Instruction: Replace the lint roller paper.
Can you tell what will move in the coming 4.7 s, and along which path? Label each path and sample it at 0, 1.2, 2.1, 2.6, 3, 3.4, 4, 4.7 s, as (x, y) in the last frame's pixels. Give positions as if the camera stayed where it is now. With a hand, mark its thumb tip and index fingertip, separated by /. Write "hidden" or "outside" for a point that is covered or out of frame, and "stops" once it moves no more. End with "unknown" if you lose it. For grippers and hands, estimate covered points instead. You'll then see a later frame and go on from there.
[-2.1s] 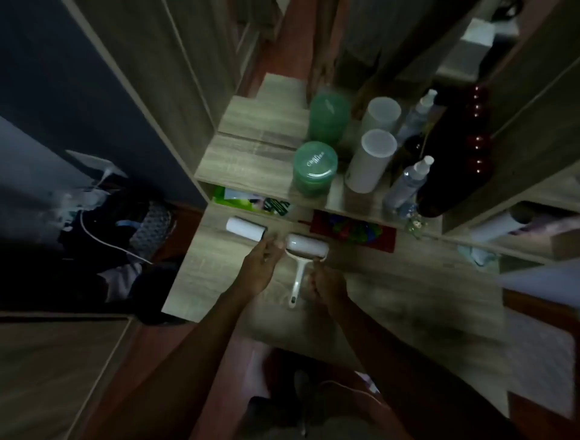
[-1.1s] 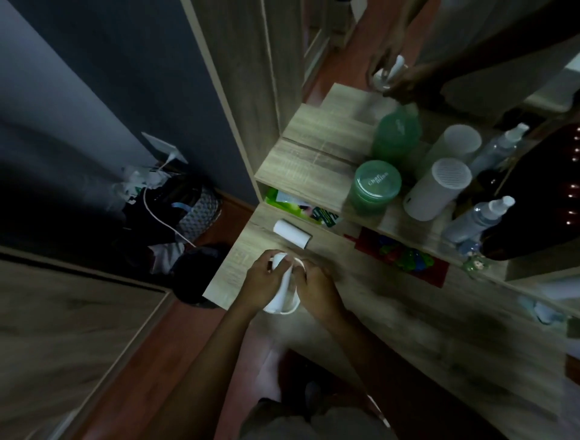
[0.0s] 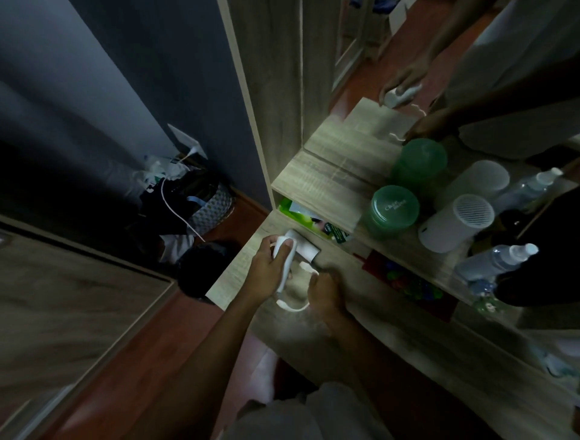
white lint roller handle: (311, 295) (308, 312) stops
white lint paper roll: (285, 263) (278, 284) (282, 292) (283, 293) (284, 292) (282, 284) (270, 265) (275, 261)
round white end cap: hidden (289, 262) (304, 273) (306, 275) (308, 274) (324, 261) (326, 269) hidden
round white end cap: hidden hidden hidden hidden hidden hidden (289, 273) (303, 264)
left hand: (289, 239)/(287, 241) (281, 262)/(286, 261) (294, 273)/(298, 273) (298, 270)/(305, 270) (300, 272)/(307, 274) (290, 257)/(297, 264) (259, 245)/(266, 248) (263, 247)/(269, 248)
right hand: (317, 278)/(317, 283) (295, 265)/(291, 260) (305, 282)/(301, 272) (310, 282)/(305, 272) (313, 282)/(307, 271) (320, 263)/(326, 262) (328, 268)/(329, 263) (293, 276)/(305, 262)

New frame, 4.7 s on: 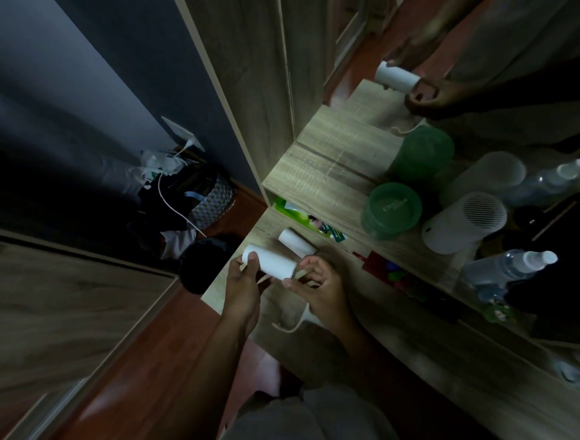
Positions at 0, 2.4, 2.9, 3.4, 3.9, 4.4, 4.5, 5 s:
white lint paper roll: (270, 263) (215, 284) (223, 292) (226, 267) (226, 267) hidden hidden hidden
white lint paper roll: (297, 243) (297, 243) (297, 243) (297, 243) (297, 243) (299, 258) (295, 261) (269, 270)
round white end cap: hidden hidden hidden hidden (308, 270) (323, 272) (321, 274) (291, 251)
round white end cap: (295, 271) hidden hidden hidden (331, 289) stops
right hand: (285, 284)/(299, 268) (202, 276)/(206, 277) (207, 291)/(216, 278) (185, 248)/(191, 237) (266, 249)/(269, 244) (321, 276)/(327, 266) (320, 275)/(325, 267) (295, 257)/(298, 248)

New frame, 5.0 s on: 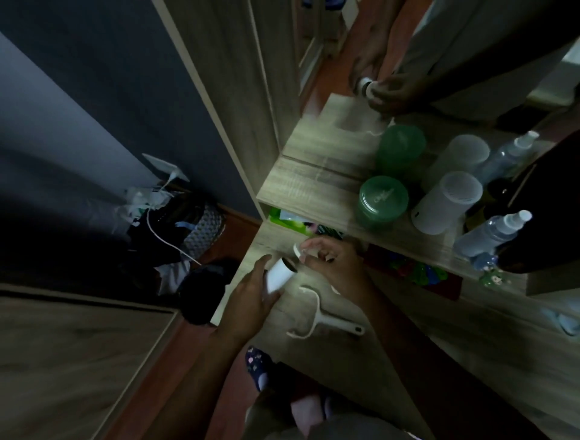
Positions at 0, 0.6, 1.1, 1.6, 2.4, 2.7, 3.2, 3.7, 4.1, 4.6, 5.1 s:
white lint roller handle: (321, 318) (321, 318) (321, 318) (321, 318) (321, 318) (321, 318) (321, 318) (321, 318) (317, 315) (304, 289) (288, 276)
white lint paper roll: (276, 277) (263, 266) (274, 268) (268, 276) (255, 283) (255, 279) (258, 277) (250, 271) (242, 279) (232, 292) (250, 288)
round white end cap: (297, 251) (275, 254) (280, 256) (253, 256) hidden hidden (239, 280) (229, 264) (220, 271) (210, 282) hidden
round white end cap: (335, 289) (335, 289) (335, 289) (336, 284) (311, 271) (276, 271) (272, 276) (271, 280) (263, 286) (253, 303) (269, 310)
left hand: (283, 291)/(269, 255) (271, 279)/(250, 240) (280, 281)/(266, 239) (279, 271)/(254, 254) (246, 273)/(261, 276) (247, 268)/(262, 270) (249, 266)/(264, 268) (244, 264)/(241, 259) (236, 271)/(233, 266) (225, 283)/(223, 277) (246, 280)/(240, 262)
right hand: (301, 258)/(302, 249) (283, 258)/(282, 248) (289, 266)/(280, 252) (331, 288)/(330, 268) (314, 270)/(317, 267) (282, 266)/(285, 262) (275, 271)/(281, 267) (286, 268)/(289, 268) (307, 307)/(325, 305) (296, 279)/(302, 288) (266, 248)/(280, 268)

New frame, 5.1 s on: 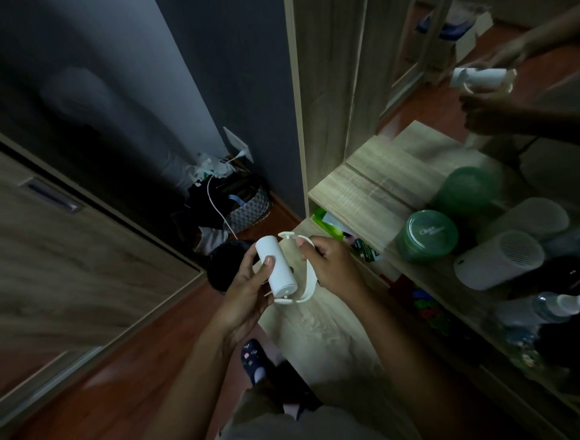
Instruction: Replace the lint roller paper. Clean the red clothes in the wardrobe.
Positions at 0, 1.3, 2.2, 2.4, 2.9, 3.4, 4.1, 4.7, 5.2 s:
white lint roller handle: (312, 270) (321, 262) (309, 263) (279, 247) (127, 222) (15, 173) outside outside outside
white lint paper roll: (275, 267) (290, 263) (282, 267) (251, 244) (130, 209) (30, 166) outside outside outside
wooden sliding wardrobe door: (72, 277) (72, 277) (72, 277) (72, 277) (72, 277) outside outside outside outside
left hand: (275, 257)/(275, 241) (292, 254)/(295, 237) (290, 267)/(268, 220) (259, 240)/(248, 203) (122, 215)/(107, 192) (15, 181)/(21, 199) (21, 204)/(28, 207) outside outside
right hand: (302, 237)/(307, 260) (306, 229)/(308, 253) (301, 218)/(309, 248) (280, 219)/(281, 241) (156, 201)/(183, 230) (50, 169)/(70, 191) (16, 176)/(19, 190) outside outside

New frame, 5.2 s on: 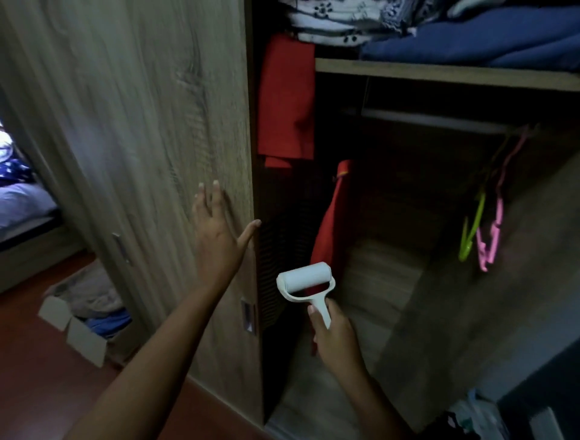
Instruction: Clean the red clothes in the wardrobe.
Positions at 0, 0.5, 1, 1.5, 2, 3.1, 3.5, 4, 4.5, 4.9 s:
white lint roller handle: (317, 299) (271, 248) (259, 236) (317, 225) (348, 204) (281, 265) (346, 226) (318, 215) (318, 235) (300, 246)
white lint paper roll: (304, 277) (258, 228) (244, 214) (306, 201) (343, 180) (253, 266) (347, 206) (295, 201) (309, 206) (282, 235)
wooden sliding wardrobe door: (163, 191) (127, 168) (110, 167) (129, 158) stops
dark red shirt: (328, 231) (328, 231) (328, 231) (328, 231) (318, 235) (316, 219) (303, 223) (306, 222) (300, 225) (286, 216)
left hand: (256, 218)/(214, 185) (214, 204)/(181, 173) (192, 196)/(161, 166) (256, 209)/(249, 203) (292, 233)/(293, 234) (244, 219)/(246, 222) (243, 218)/(244, 219) (245, 222)/(248, 225) (246, 220)/(247, 228) (232, 217)/(235, 221)
right hand: (311, 308)/(311, 315) (266, 252)/(264, 260) (253, 243)/(248, 250) (313, 236)/(304, 241) (344, 210)/(336, 213) (282, 262)/(278, 274) (344, 221)/(335, 225) (322, 212)/(312, 221) (318, 229)/(311, 231) (303, 247)/(295, 253)

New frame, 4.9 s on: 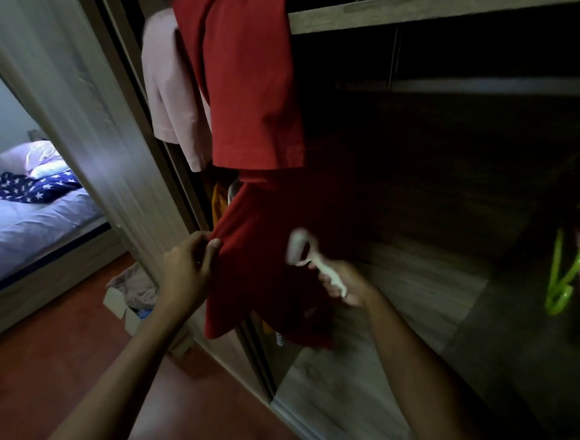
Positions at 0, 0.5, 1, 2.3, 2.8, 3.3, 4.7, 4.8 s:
white lint roller handle: (317, 259) (302, 296) (356, 267) (281, 311) (338, 236) (342, 209) (283, 322) (280, 327)
white lint paper roll: (296, 246) (287, 278) (359, 245) (243, 312) (321, 217) (321, 187) (267, 312) (260, 321)
dark red shirt: (276, 240) (289, 245) (282, 247) (301, 271) (304, 273) (302, 279) (283, 238) (282, 238)
left hand: (218, 239)/(223, 243) (222, 240)/(228, 244) (208, 236)/(213, 238) (229, 250)/(235, 257) (228, 245)/(233, 251) (232, 251)/(238, 257) (210, 235)/(214, 241) (207, 234)/(212, 237)
right hand: (321, 261)/(311, 268) (301, 291)/(297, 300) (356, 260)/(344, 265) (287, 312)/(282, 324) (339, 242)/(327, 249) (345, 206)/(339, 217) (283, 321)/(281, 329) (280, 324)/(279, 335)

